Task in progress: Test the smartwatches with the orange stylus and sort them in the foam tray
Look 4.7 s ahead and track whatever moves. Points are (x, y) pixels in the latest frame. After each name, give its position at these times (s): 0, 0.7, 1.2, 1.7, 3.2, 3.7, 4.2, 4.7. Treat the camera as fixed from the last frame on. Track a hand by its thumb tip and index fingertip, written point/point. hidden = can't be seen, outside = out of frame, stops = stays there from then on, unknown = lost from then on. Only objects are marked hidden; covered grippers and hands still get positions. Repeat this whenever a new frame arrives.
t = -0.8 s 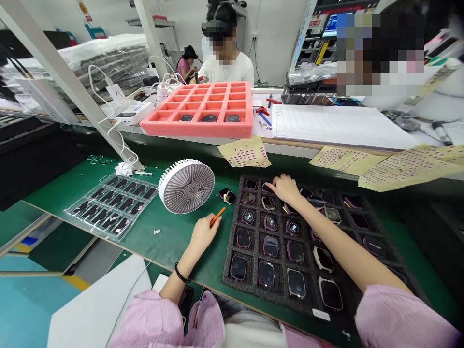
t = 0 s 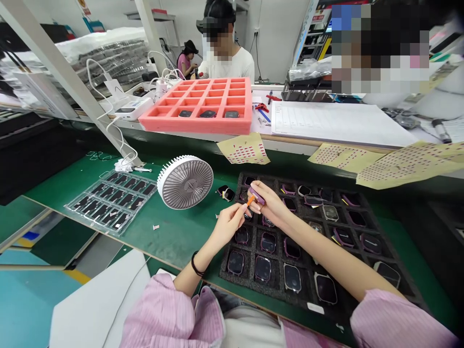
orange stylus: (249, 202) (240, 202) (217, 207) (216, 210) (258, 204) (250, 198) (222, 200) (210, 210)
purple smartwatch: (256, 196) (252, 203) (266, 182) stops
purple smartwatch: (288, 189) (288, 189) (288, 189) (286, 189) (269, 202) (264, 202) (286, 181) (288, 186)
left hand: (247, 204)/(248, 216) (249, 204)/(245, 215) (220, 209)/(213, 220) (221, 212)/(217, 216) (259, 205)/(258, 219) (260, 200)/(256, 209) (227, 202)/(223, 212) (215, 211)/(210, 219)
right hand: (251, 186)/(252, 189) (245, 192)/(247, 195) (263, 176)/(266, 178) (276, 183)/(288, 188) (261, 189)/(254, 190) (260, 194)/(255, 186) (281, 177)/(281, 173) (300, 180)/(305, 183)

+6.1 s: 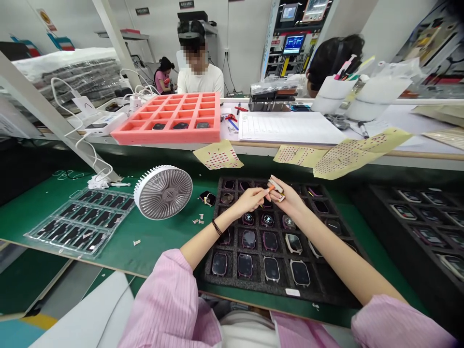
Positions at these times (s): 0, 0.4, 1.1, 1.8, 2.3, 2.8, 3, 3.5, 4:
orange stylus: (268, 191) (265, 191) (243, 201) (199, 215) (200, 217) (211, 213) (241, 213) (256, 211) (247, 211)
purple smartwatch: (297, 189) (297, 189) (297, 189) hidden hidden (298, 182) (271, 191) (263, 207) (259, 218)
left hand: (273, 189)/(268, 200) (270, 188)/(266, 200) (261, 184)/(254, 193) (206, 212)/(202, 220) (199, 218)/(202, 219) (210, 217)/(215, 218) (238, 216)/(242, 225) (255, 215)/(255, 230) (256, 212)/(250, 224)
right hand: (270, 174)/(276, 188) (269, 175)/(270, 186) (258, 179)/(258, 180) (273, 181)/(276, 184) (271, 181)/(279, 185) (287, 180)/(293, 180) (273, 187)/(271, 182) (255, 196)/(256, 203) (251, 203)/(251, 205)

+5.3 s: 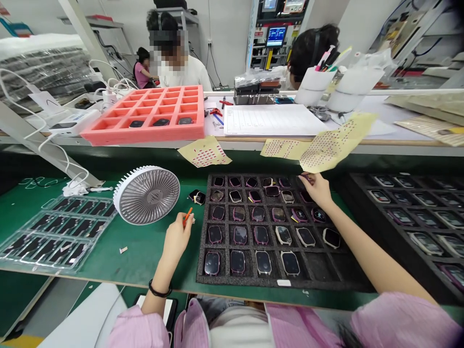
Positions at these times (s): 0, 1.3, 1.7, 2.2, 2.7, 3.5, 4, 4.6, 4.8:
orange stylus: (187, 217) (250, 211) (235, 205) (186, 216) (187, 221) (252, 214) (237, 214) (185, 221) (193, 214)
purple smartwatch: (307, 179) (255, 210) (254, 206) (301, 178) (301, 183) stops
purple smartwatch: (305, 196) (305, 196) (305, 196) (305, 196) (309, 194) (253, 218) (250, 219) (305, 193) (306, 194)
left hand: (193, 216)/(192, 221) (248, 213)/(248, 228) (242, 207)/(237, 217) (193, 217)/(190, 227) (193, 220)/(189, 227) (252, 217)/(252, 233) (246, 217)/(240, 228) (191, 220)/(188, 228) (192, 219)/(196, 221)
right hand: (296, 176)/(303, 177) (251, 198)/(251, 202) (260, 195)/(259, 192) (298, 175)/(301, 176) (298, 189)/(307, 190) (251, 200)/(254, 211) (252, 206)/(251, 206) (299, 191)/(300, 193) (283, 192)/(291, 196)

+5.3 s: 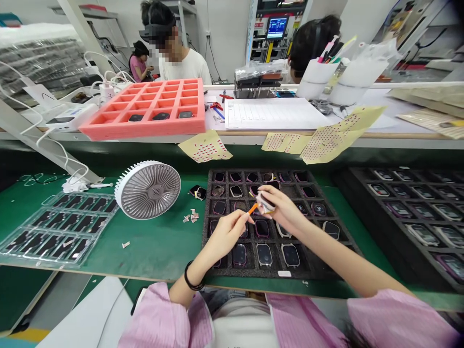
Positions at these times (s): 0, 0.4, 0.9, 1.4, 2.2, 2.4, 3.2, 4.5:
orange stylus: (252, 210) (251, 209) (251, 207) (252, 210) (236, 200) (223, 202) (187, 220) (252, 210)
silver smartwatch: (264, 201) (256, 201) (258, 203) (261, 207) (251, 205) (241, 204) hidden (291, 192)
purple smartwatch: (273, 184) (273, 184) (273, 184) (273, 184) (273, 184) (273, 184) (281, 182) (260, 208)
left hand: (247, 214)/(251, 225) (248, 213)/(251, 226) (249, 211)/(252, 224) (250, 211)/(249, 227) (239, 204)/(241, 214) (227, 203)/(227, 214) (190, 219)/(190, 228) (249, 212)/(251, 227)
right hand: (263, 191)/(261, 189) (253, 191)/(252, 190) (253, 192)/(250, 194) (253, 196)/(251, 199) (247, 200)/(247, 196) (239, 195)/(238, 191) (277, 184)/(279, 183) (249, 191)/(252, 201)

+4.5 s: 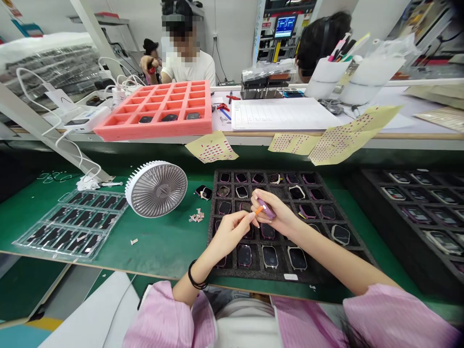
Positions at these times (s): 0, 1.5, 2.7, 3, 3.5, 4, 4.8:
orange stylus: (257, 211) (248, 202) (255, 206) (255, 206) (255, 205) (245, 204) (207, 212)
purple smartwatch: (266, 209) (258, 199) (263, 199) (263, 200) (262, 201) (262, 200) (278, 187)
left hand: (254, 213)/(256, 228) (246, 205)/(247, 217) (251, 209)/(254, 222) (251, 209)/(254, 221) (254, 207)/(253, 221) (255, 204)/(250, 215) (213, 212)/(210, 223)
right hand: (255, 192)/(258, 202) (257, 191)/(251, 195) (258, 190)/(257, 185) (259, 189)/(258, 186) (257, 191)/(254, 191) (259, 193)/(261, 190) (272, 184)/(274, 180)

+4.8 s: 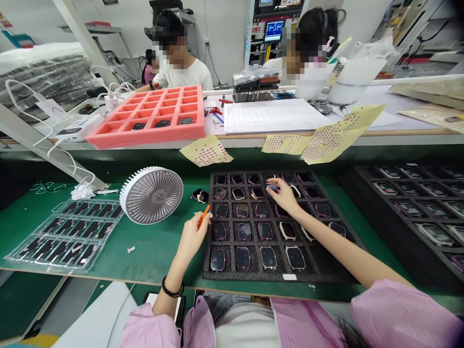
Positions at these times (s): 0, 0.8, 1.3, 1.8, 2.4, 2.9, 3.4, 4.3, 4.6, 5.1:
orange stylus: (204, 216) (186, 224) (184, 228) (190, 226) (234, 207) (236, 206) (241, 208) (239, 208) (230, 204) (192, 216)
purple smartwatch: (257, 193) (257, 193) (257, 193) (256, 192) (242, 200) (244, 201) (244, 202) (245, 204) (241, 207) (258, 191)
left hand: (209, 215)/(207, 227) (192, 224)/(190, 234) (190, 226)/(187, 235) (196, 224)/(197, 225) (231, 209)/(236, 222) (234, 209)/(238, 223) (238, 211)/(242, 226) (237, 211)/(241, 225) (235, 206)/(234, 221) (198, 215)/(194, 226)
right hand: (268, 184)/(269, 180) (281, 182)/(283, 181) (289, 192)/(284, 185) (249, 192)/(257, 192) (236, 193)/(233, 191) (237, 193)/(234, 195) (227, 205)/(231, 215) (237, 194)/(233, 199) (233, 198)/(234, 202) (252, 188)/(253, 189)

